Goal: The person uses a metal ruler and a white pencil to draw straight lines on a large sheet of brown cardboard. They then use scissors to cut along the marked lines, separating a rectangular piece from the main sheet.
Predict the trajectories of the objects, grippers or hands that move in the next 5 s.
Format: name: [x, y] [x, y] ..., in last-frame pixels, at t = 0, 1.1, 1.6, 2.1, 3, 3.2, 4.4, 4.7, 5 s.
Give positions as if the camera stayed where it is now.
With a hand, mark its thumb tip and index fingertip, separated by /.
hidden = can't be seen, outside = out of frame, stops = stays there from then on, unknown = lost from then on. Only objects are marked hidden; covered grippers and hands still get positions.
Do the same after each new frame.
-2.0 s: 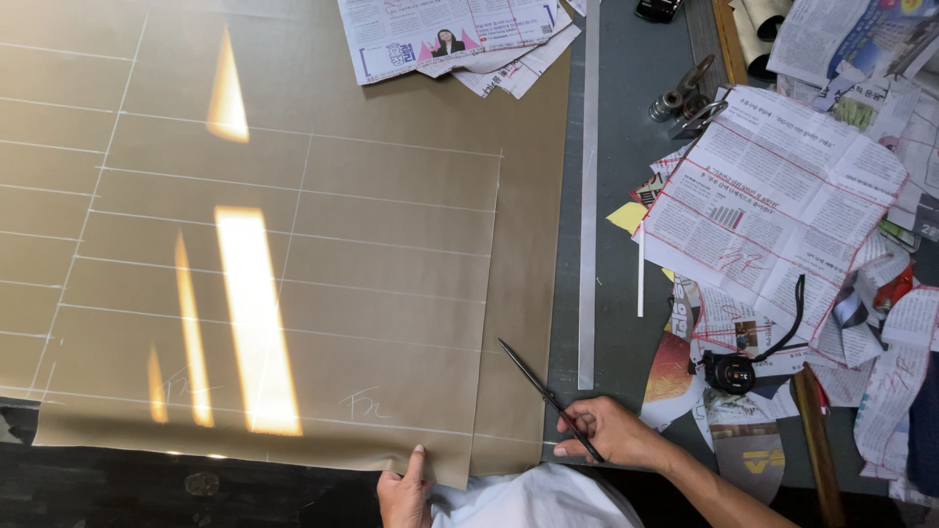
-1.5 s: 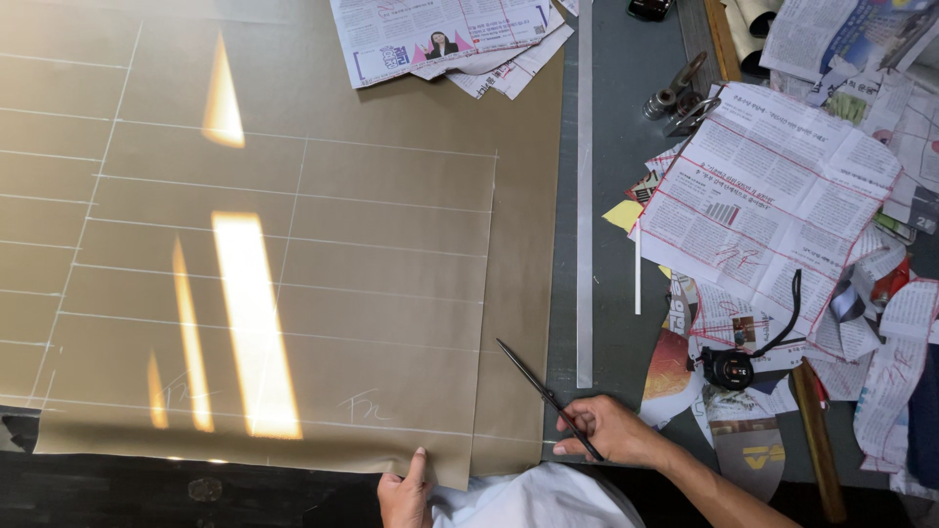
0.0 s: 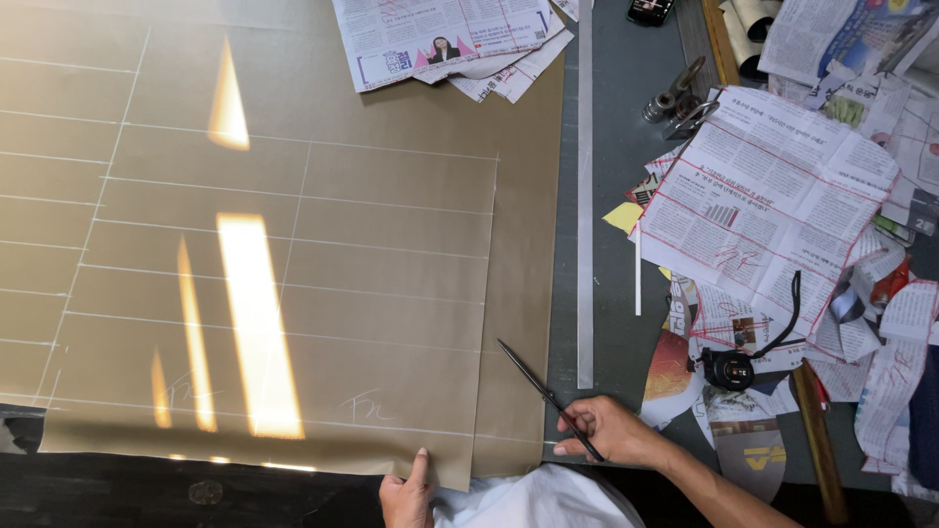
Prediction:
black scissors with red trim: [549, 396] [549, 398] [549, 398] [549, 396] [550, 399] [551, 399] [553, 405] [575, 442] [549, 451]
large brown sheet with white lines: [288, 246] [288, 248] [288, 249] [289, 246] [287, 250] [287, 251] [293, 259] [327, 312] [376, 340]
left hand: [422, 454]/[421, 451] [424, 453]/[422, 451] [424, 453]/[422, 450] [423, 452]/[424, 452] [424, 456]/[424, 455] [425, 456]/[425, 458] [427, 463]/[428, 463] [440, 465]/[438, 460] [453, 468]/[452, 460]
right hand: [556, 453]/[567, 436] [558, 454]/[568, 437] [558, 454]/[569, 437] [558, 454]/[569, 437] [559, 457]/[569, 439] [560, 457]/[570, 441] [561, 462]/[571, 445] [598, 498]/[599, 476] [584, 501]/[579, 475]

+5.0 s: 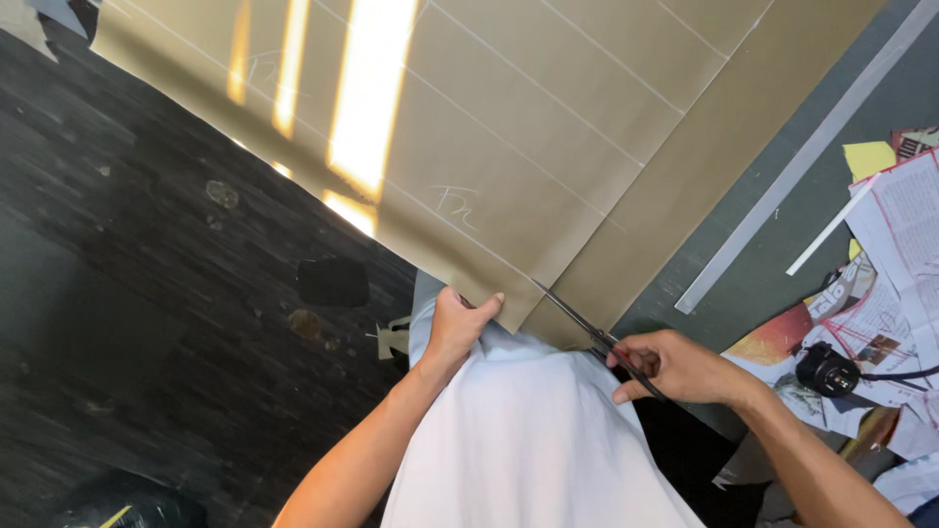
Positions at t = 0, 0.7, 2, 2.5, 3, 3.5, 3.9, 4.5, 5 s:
black scissors with red trim: [603, 339] [603, 332] [559, 309] [534, 305] [539, 324] [515, 294] [490, 285] [442, 260] [405, 236]
large brown sheet with white lines: [491, 117] [493, 131] [492, 113] [456, 44] [428, 75] [470, 99] [462, 97] [458, 79] [463, 78]
left hand: [501, 296]/[500, 287] [510, 303]/[511, 296] [509, 310]/[510, 303] [508, 314]/[503, 309] [449, 284]/[448, 278] [445, 272]/[448, 272] [445, 275]/[448, 274] [451, 281]/[453, 279] [464, 287]/[465, 286]
right hand: [616, 400]/[615, 372] [618, 393]/[614, 360] [563, 363]/[572, 338] [542, 352]/[553, 324] [551, 377]/[558, 348] [524, 348]/[536, 327] [495, 334]/[508, 310] [442, 304]/[458, 284] [405, 282]/[422, 263]

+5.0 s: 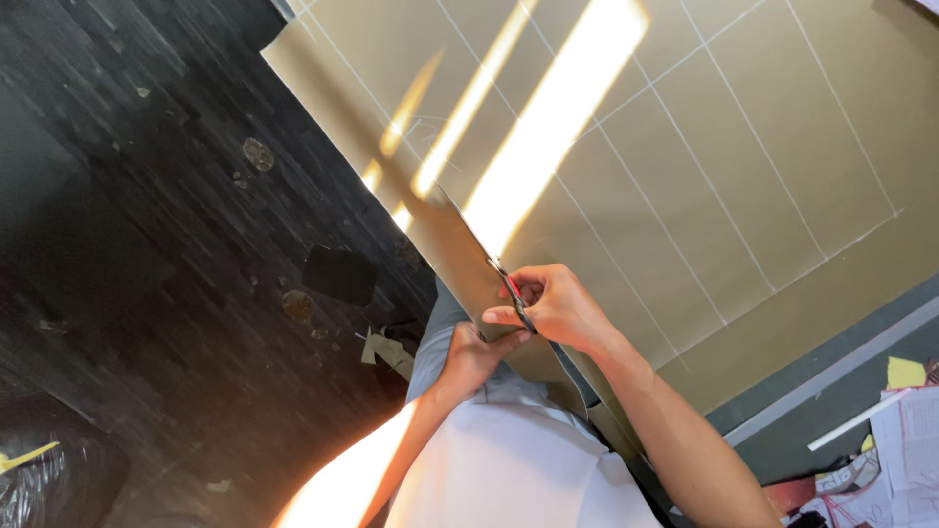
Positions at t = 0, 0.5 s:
black scissors with red trim: [500, 273] [513, 319]
large brown sheet with white lines: [605, 147] [612, 112]
left hand: [523, 336]/[521, 333] [503, 280]/[499, 271]
right hand: [487, 319]/[503, 304] [507, 338]/[510, 322]

